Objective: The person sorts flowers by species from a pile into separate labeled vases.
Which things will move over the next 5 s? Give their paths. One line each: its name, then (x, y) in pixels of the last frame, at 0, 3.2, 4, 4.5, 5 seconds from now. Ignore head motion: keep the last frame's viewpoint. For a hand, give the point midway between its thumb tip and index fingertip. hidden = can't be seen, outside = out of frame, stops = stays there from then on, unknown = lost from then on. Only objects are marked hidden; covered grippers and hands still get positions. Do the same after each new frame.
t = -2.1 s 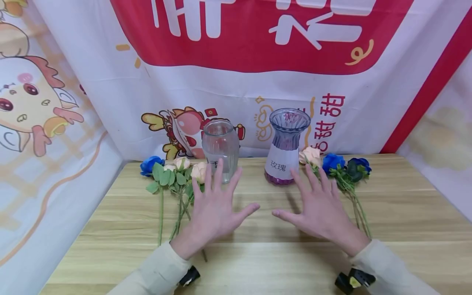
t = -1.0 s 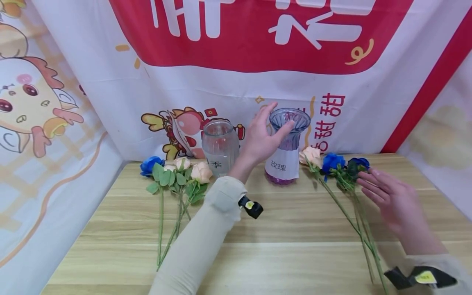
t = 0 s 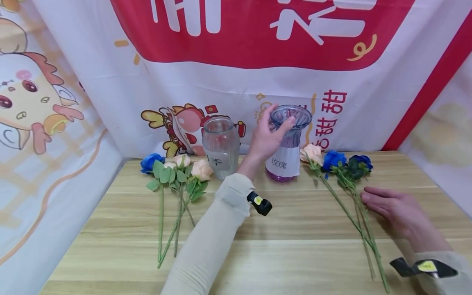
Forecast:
bright blue rose with long stem: (334, 161) (440, 144) (443, 99) (444, 95) (447, 92)
right hand: (359, 192) (389, 123) (364, 98) stops

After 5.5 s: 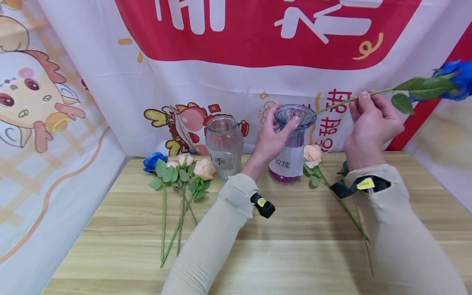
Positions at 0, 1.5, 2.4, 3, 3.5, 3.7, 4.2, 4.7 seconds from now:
bright blue rose with long stem: (454, 80) (340, 73) stops
dark blue rose with dark leaves: (344, 168) (344, 168) (344, 168) (344, 168) (344, 168) (344, 168) (344, 168) (363, 167)
right hand: (363, 89) (306, 115) (371, 152) (369, 172) (361, 177) (362, 183) (357, 186) (354, 188)

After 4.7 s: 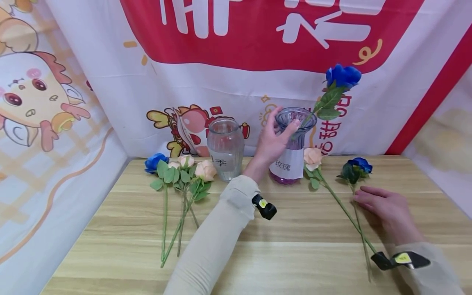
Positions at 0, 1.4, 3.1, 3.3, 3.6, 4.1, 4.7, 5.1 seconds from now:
dark blue rose with dark leaves: (358, 168) (374, 152) hidden (447, 144) (451, 126) (457, 97) (457, 84) (454, 83)
right hand: (354, 191) (356, 175) unknown

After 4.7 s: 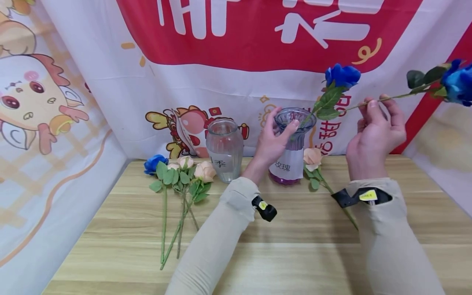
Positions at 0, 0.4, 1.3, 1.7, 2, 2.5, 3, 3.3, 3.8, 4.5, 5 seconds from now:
dark blue rose with dark leaves: (457, 83) (455, 82) (363, 71) (342, 93) stops
right hand: (374, 97) (366, 94) (313, 108) (307, 112) (311, 120) (307, 143) (301, 145) stops

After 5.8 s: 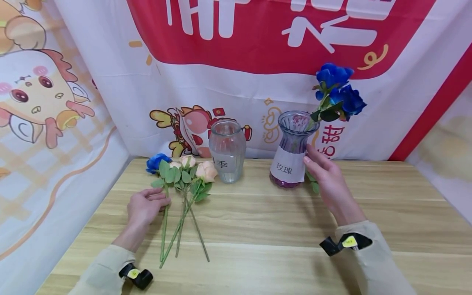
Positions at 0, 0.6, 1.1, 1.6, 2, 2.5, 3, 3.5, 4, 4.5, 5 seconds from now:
blue rose with light green leaves: (158, 163) (148, 159) (139, 156) (146, 145) (153, 139) (162, 133) (168, 121) (179, 103) (193, 89) (200, 76) (224, 67)
left hand: (164, 194) (162, 181) (167, 168) (184, 152) (195, 141) (214, 125) (226, 113) (238, 107) (247, 102) (251, 97) (269, 102)

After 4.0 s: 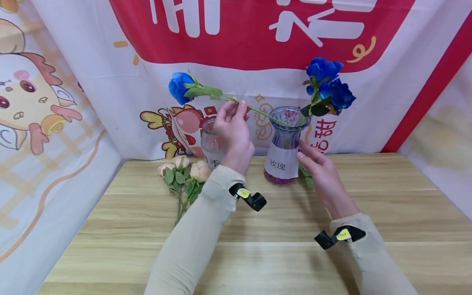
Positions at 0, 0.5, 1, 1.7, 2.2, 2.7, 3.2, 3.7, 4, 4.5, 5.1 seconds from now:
blue rose with light green leaves: (181, 88) (188, 75) (212, 64) (238, 64) (254, 71) (255, 78) stops
left hand: (237, 99) (240, 94) (259, 99) (272, 106) (278, 109) (261, 119) (206, 117) (205, 123) stops

